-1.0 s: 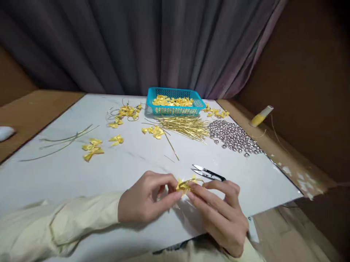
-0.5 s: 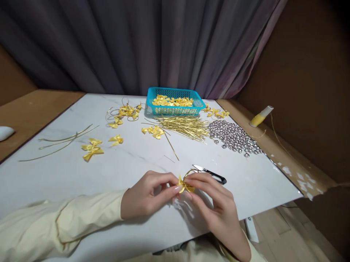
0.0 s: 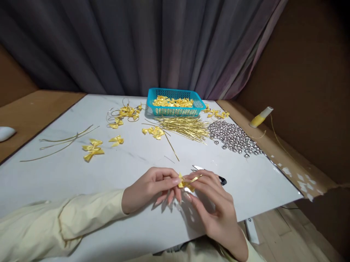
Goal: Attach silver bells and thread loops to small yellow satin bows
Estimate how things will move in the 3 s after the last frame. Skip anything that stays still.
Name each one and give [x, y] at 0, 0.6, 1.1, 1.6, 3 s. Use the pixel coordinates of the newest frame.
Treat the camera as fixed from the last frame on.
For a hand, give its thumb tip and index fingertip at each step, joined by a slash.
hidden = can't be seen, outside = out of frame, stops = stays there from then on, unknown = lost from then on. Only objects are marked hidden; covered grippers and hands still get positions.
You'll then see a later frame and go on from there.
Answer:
yellow satin bow with gold loop: [184, 183] [192, 175] [213, 108] hidden hidden
thin needle: [170, 159] [170, 159] [170, 159] [170, 159] [157, 163]
left hand: [182, 180]/[182, 192] [180, 181]/[182, 193] [140, 227]/[163, 195] [135, 177]/[145, 169] [131, 201]/[149, 180]
right hand: [193, 195]/[186, 187] [208, 178]/[200, 174] [213, 106]/[214, 106] unknown

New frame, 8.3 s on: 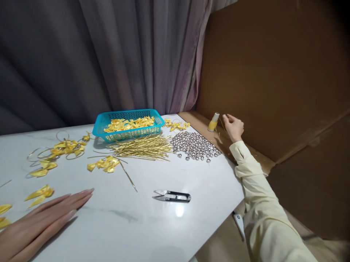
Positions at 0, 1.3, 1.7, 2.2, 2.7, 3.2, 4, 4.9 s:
small yellow satin bow: [41, 194] [41, 194] [41, 194] [33, 216] [49, 221] [63, 243] outside [94, 261]
right hand: [225, 118]/[227, 118] [232, 129]/[229, 124] [224, 130]/[223, 129] [170, 139]/[175, 142] [47, 215]/[41, 214] [75, 226]/[58, 239] [98, 253]/outside [111, 247]/[97, 256]

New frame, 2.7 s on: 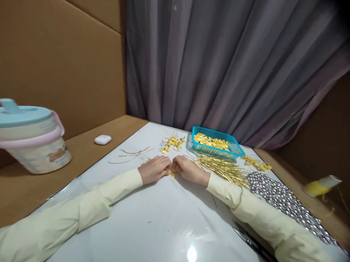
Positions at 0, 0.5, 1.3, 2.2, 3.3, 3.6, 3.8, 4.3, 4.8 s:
small yellow satin bow: [171, 172] [186, 191] [205, 220] [203, 219] [201, 220] [202, 222] [202, 222] stops
left hand: [169, 170]/[168, 171] [187, 185]/[188, 190] [201, 211]/[204, 218] [201, 211]/[202, 217] [201, 213]/[204, 218] [200, 214]/[204, 220] [201, 215]/[204, 221] [202, 216]/[204, 221] [204, 222]/[205, 222]
right hand: [175, 168]/[173, 166] [198, 187]/[193, 188] [216, 217]/[212, 219] [217, 220]/[211, 218] [214, 225]/[210, 221] [214, 222]/[208, 221] [214, 219]/[209, 221] [211, 220]/[211, 220] [212, 219]/[213, 220]

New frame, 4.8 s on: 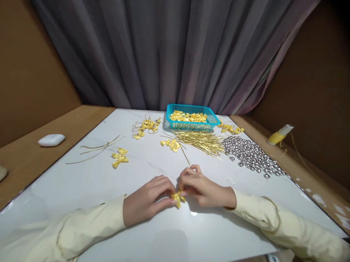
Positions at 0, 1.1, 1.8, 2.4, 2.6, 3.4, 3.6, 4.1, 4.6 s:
left hand: [174, 200]/[175, 199] [173, 197]/[169, 201] [176, 197]/[169, 203] [176, 197]/[170, 198] [175, 198]/[169, 198] [177, 197]/[170, 197] [177, 197]/[170, 198] [176, 197]/[168, 199] [175, 198]/[168, 201]
right hand: [183, 193]/[183, 195] [179, 204]/[184, 197] [182, 203]/[185, 199] [184, 196]/[185, 195] [185, 197]/[186, 196] [186, 191]/[184, 194] [185, 191]/[185, 194] [185, 193]/[186, 197] [186, 194]/[185, 199]

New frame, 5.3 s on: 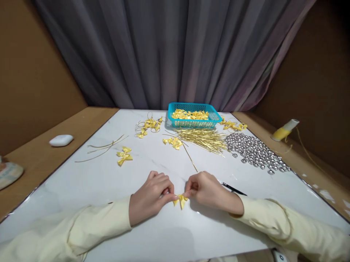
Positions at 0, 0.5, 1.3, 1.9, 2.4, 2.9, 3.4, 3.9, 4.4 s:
small yellow satin bow: [180, 199] [180, 199] [181, 193] [179, 190] [177, 186] [178, 185] [178, 187] [177, 183] [178, 184]
left hand: [178, 195]/[171, 198] [178, 195]/[171, 197] [176, 193]/[171, 198] [174, 183]/[175, 187] [171, 181]/[168, 192] [174, 180]/[173, 188] [174, 181]/[168, 195] [175, 176]/[176, 186] [168, 188]/[173, 183]
right hand: [189, 194]/[187, 197] [186, 193]/[187, 194] [185, 179]/[188, 185] [182, 181]/[184, 188] [180, 178]/[186, 187] [181, 175]/[183, 185] [180, 178]/[189, 189] [182, 174]/[187, 185] [181, 176]/[186, 186]

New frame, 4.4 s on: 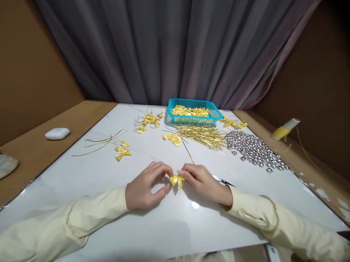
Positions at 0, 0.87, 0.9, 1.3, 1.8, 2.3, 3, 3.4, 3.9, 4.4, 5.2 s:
small yellow satin bow: [177, 180] [175, 183] [175, 183] [175, 183] [175, 184] [177, 186] [179, 188] [180, 188] [180, 188] [181, 189] [181, 190]
left hand: [166, 184]/[172, 179] [169, 182]/[171, 181] [169, 182]/[170, 181] [168, 183]/[169, 182] [169, 182]/[169, 184] [168, 190]/[170, 189] [179, 186]/[171, 190] [180, 189]/[171, 188] [179, 186]/[171, 190] stops
right hand: [180, 172]/[185, 182] [180, 177]/[181, 182] [180, 177]/[181, 182] [180, 184]/[180, 181] [179, 185]/[182, 183] [177, 192]/[184, 183] [178, 186]/[186, 185] [183, 187]/[186, 185] [180, 189]/[186, 185] [180, 193]/[186, 188] [187, 187]/[187, 191]

